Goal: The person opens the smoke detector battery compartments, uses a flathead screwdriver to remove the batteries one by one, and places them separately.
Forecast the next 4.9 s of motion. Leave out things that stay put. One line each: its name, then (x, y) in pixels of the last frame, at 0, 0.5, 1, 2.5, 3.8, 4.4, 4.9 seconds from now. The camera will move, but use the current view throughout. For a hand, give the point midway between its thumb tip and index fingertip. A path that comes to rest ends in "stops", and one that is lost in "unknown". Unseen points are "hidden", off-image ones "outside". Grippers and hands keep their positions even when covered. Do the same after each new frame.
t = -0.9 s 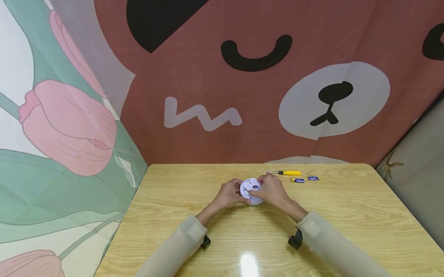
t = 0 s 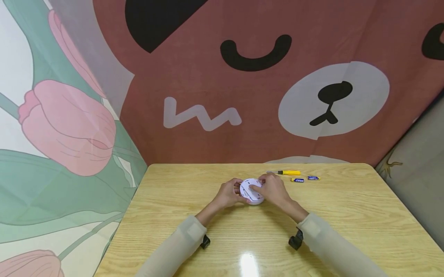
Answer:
left hand: (249, 193) (249, 188) (250, 187) (250, 186) (252, 184) (252, 182) (253, 178)
right hand: (257, 185) (263, 185) (262, 189) (262, 190) (261, 192) (261, 189) (263, 178)

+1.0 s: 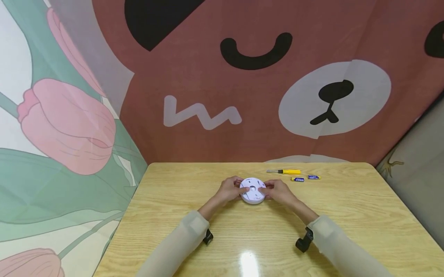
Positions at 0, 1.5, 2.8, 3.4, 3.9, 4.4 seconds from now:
white round smoke detector: (253, 192) (253, 191) (254, 191) (253, 189) (255, 185) (258, 183)
left hand: (250, 186) (250, 186) (252, 183) (252, 182) (253, 178) (258, 180)
right hand: (263, 188) (262, 190) (261, 191) (261, 188) (263, 177) (264, 178)

